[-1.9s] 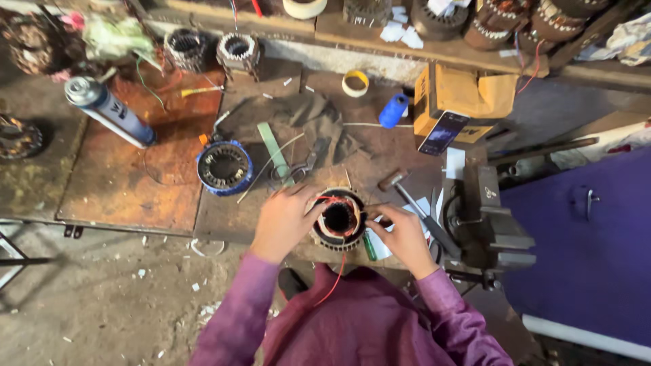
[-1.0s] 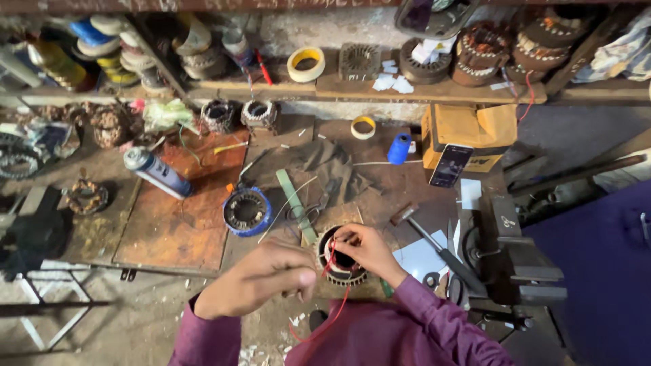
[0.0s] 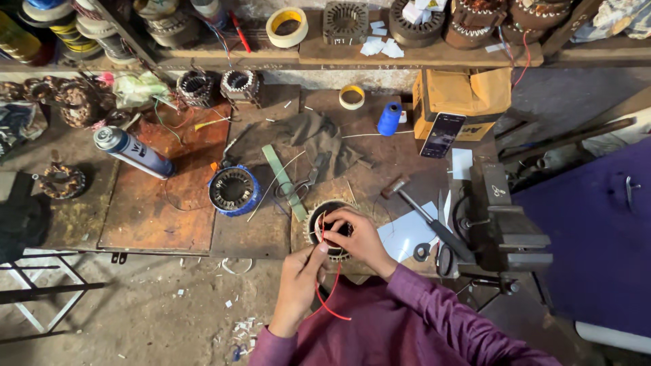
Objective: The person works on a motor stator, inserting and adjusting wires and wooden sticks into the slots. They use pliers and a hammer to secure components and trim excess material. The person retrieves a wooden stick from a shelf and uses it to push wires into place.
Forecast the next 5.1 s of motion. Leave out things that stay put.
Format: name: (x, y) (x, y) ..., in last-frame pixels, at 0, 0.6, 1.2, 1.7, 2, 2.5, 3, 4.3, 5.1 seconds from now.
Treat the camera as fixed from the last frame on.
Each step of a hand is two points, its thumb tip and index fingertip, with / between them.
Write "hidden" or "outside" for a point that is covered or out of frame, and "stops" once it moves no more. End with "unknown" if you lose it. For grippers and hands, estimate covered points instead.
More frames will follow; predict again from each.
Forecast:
motor stator with copper windings in finned housing: (334, 230) (335, 232) (348, 237) (354, 240) (357, 236) stops
thin black wire: (183, 201) (183, 201) (183, 201) (183, 201) (183, 201) (201, 213) hidden (272, 245) (207, 267)
red lead wire: (319, 285) (323, 256) (330, 296) (329, 292) (281, 201) (300, 229) stops
left hand: (323, 247)/(328, 269) (321, 247)/(329, 268) (325, 254)/(335, 276) (324, 250)/(331, 272) (224, 229)/(258, 212) (218, 221)/(205, 213) (205, 208)/(192, 210) (218, 217)/(221, 210) (163, 264)/(164, 258)
right hand: (327, 234)/(327, 220) (334, 231)/(331, 224) (333, 244)/(333, 234) (334, 240)/(335, 234) (353, 224)/(357, 211) (421, 218)/(426, 215) (470, 203)/(473, 202) (334, 264)/(343, 251) (279, 172)/(285, 171)

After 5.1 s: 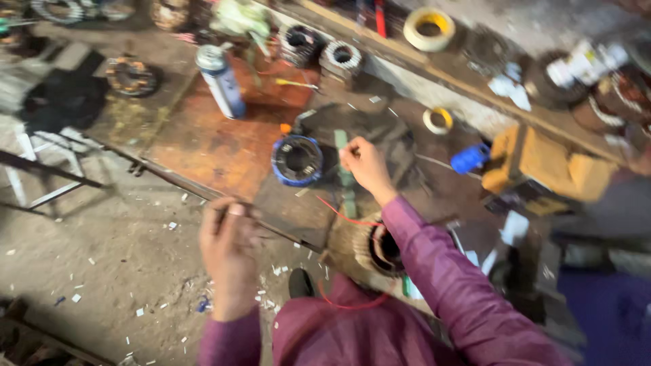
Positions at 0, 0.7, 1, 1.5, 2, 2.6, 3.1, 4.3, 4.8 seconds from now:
motor stator with copper windings in finned housing: (382, 247) (382, 247) (382, 247) (382, 247) (382, 247) (377, 232) (374, 233) (376, 235) (381, 234)
black metal snips: (382, 173) (384, 164) (330, 205) (393, 229) (466, 265) (449, 234) stops
thin black wire: (254, 222) (226, 190) (251, 192) (370, 213) (388, 208) (444, 232) (444, 233) stops
left hand: (237, 206)/(238, 200) (235, 194)/(240, 190) (264, 191)/(269, 194) (364, 213)/(364, 210) (376, 212)/(373, 211) (414, 224)/(412, 221) (423, 231)/(422, 230) (423, 238)/(422, 233) (424, 237)/(424, 234)
right hand: (344, 154)/(347, 155) (374, 157)/(379, 159) (324, 238)/(348, 210) (390, 249)/(402, 243) (445, 266)/(451, 268) (433, 239)/(429, 233) (435, 239)/(432, 234) (426, 245)/(431, 240) (434, 250)/(439, 239)

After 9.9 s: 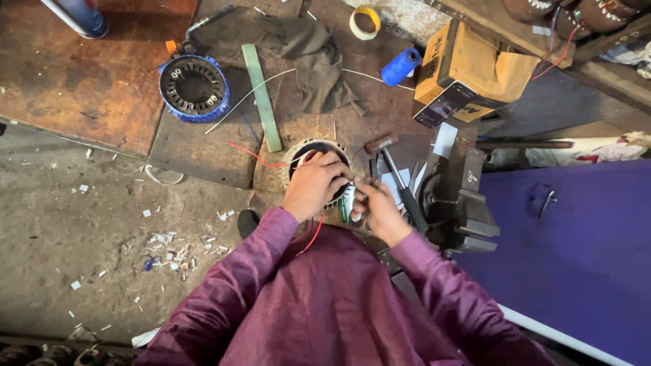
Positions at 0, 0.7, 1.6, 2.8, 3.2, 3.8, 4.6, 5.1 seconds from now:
thin black wire: (352, 179) (368, 178) (372, 176) (409, 171) (392, 174) (333, 175) (211, 168) (211, 168)
red lead wire: (256, 157) (256, 157) (256, 157) (256, 157) (256, 157) (256, 157) (256, 157) (282, 182)
left hand: (344, 182)/(346, 175) (345, 184)/(349, 179) (347, 188)/(350, 182) (354, 189)/(355, 182) (348, 188)/(353, 166) (300, 214)/(304, 190) (254, 124)/(250, 119) (277, 170)/(266, 177)
right hand: (359, 181)/(360, 187) (364, 184)/(367, 177) (360, 210)/(354, 202) (392, 173)/(393, 172) (354, 192)/(362, 180) (357, 183)/(354, 186) (395, 240)/(391, 243) (365, 236)/(365, 237)

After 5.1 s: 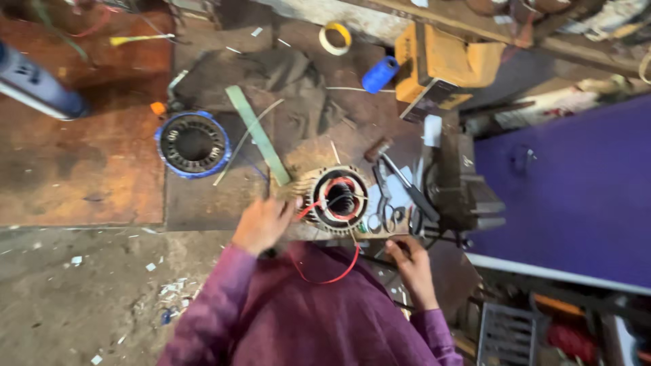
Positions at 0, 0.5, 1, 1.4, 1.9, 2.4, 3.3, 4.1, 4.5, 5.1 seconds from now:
black metal snips: (384, 198) (384, 198) (384, 198) (384, 198) (384, 198) (384, 198) (383, 192) (378, 207) (368, 212) (374, 212)
red lead wire: (303, 211) (247, 233) (261, 221) stops
left hand: (298, 202)/(287, 210) (200, 271)/(200, 267) (322, 252)/(317, 236) (291, 205)/(291, 183) (132, 139)/(133, 135) (237, 242)/(245, 221) (354, 212)/(357, 203) (356, 197)/(364, 188) (357, 206)/(357, 199) (371, 202)/(368, 199)
right hand: (389, 244)/(388, 244) (362, 209)/(366, 199) (368, 213)/(373, 203) (426, 186)/(422, 187) (409, 214)/(407, 216) (343, 224)/(335, 225) (380, 215)/(393, 204) (377, 252)/(401, 211) (378, 240)/(387, 222) (378, 232)/(387, 226)

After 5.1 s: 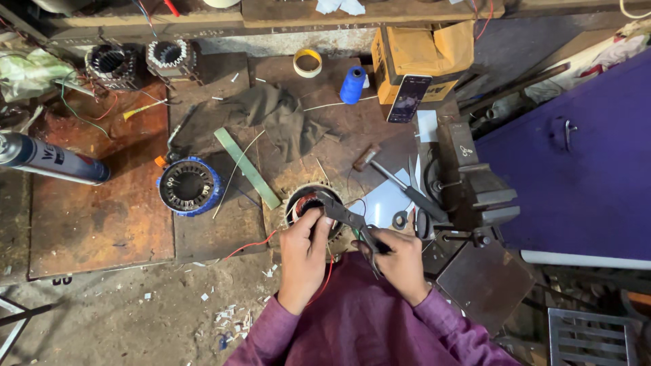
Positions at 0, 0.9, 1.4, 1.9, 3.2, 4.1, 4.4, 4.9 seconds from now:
black metal snips: (356, 223) (369, 193) stops
left hand: (328, 217)/(329, 214) (315, 226)/(325, 226) (276, 250)/(281, 251) (293, 169)/(299, 171) (295, 299)/(291, 293) (313, 235)/(311, 232) (313, 233)/(313, 230) (317, 237)/(319, 230)
right hand: (357, 244)/(367, 236) (365, 211)/(360, 202) (422, 203)/(437, 192) (354, 198)/(350, 192) (320, 242)/(326, 247) (335, 242)/(332, 235) (333, 236)/(332, 231) (335, 220)/(337, 217)

